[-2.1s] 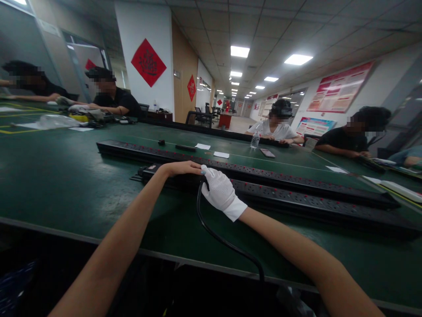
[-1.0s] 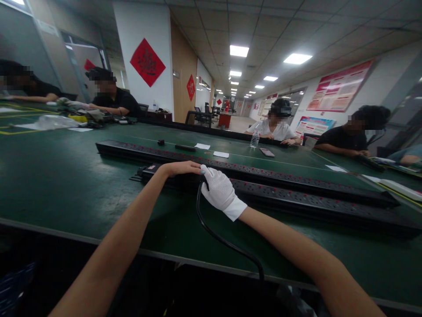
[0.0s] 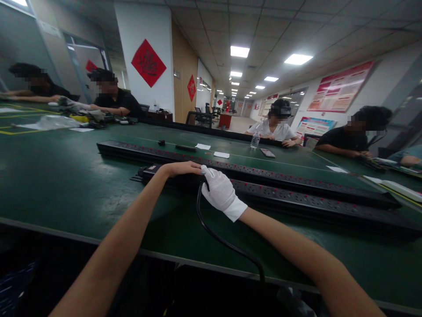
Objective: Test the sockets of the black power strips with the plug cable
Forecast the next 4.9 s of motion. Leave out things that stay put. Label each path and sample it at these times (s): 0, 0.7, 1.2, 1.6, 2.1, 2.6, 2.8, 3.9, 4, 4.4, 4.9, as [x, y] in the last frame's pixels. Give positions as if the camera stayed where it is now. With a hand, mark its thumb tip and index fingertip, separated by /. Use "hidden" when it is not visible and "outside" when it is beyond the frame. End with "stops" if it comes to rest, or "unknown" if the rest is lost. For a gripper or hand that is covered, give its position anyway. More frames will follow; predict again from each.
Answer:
black cable with plug: [203, 180] [203, 179] [203, 180] [203, 180] [203, 180] [204, 179] [203, 179] [205, 177] [205, 178] [204, 177] [212, 164]
left hand: [204, 173]/[210, 172] [203, 172]/[209, 172] [203, 173]/[210, 172] [203, 173]/[210, 172] [203, 173]/[209, 172] [205, 163]/[205, 175] [204, 165]/[202, 175] [198, 165]/[201, 170] [199, 165]/[201, 170] [198, 165]/[200, 171] [194, 166]/[193, 170]
right hand: [206, 181]/[203, 165] [205, 182]/[203, 165] [206, 182]/[203, 164] [206, 182]/[203, 165] [206, 182]/[203, 165] [206, 182]/[204, 166] [206, 182]/[204, 165] [205, 177]/[205, 168] [204, 177]/[205, 169] [197, 173]/[206, 172] [204, 162]/[210, 169]

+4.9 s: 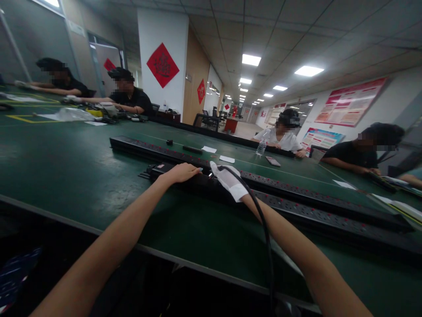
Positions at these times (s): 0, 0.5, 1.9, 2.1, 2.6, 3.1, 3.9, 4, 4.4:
black cable with plug: [220, 169] [194, 168] [197, 177] stops
left hand: [201, 169]/[200, 173] [190, 171]/[188, 174] [195, 162]/[193, 170] [195, 163]/[193, 170] stops
right hand: [212, 166]/[216, 173] [188, 170]/[201, 169] [194, 177]/[204, 175] stops

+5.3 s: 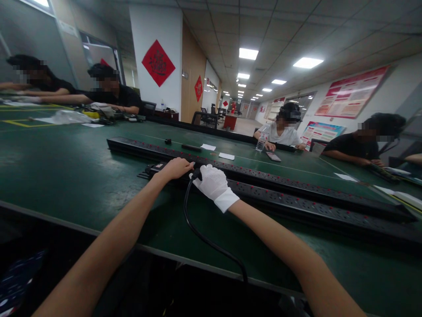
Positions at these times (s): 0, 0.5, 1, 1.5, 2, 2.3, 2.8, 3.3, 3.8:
right hand: [194, 175]/[203, 172] [193, 175]/[203, 172] [193, 175]/[203, 172] [190, 173]/[194, 169] [188, 178]/[193, 170] [189, 176]/[190, 161] [190, 176]/[192, 168] [191, 177]/[193, 167] [191, 173]/[192, 162]

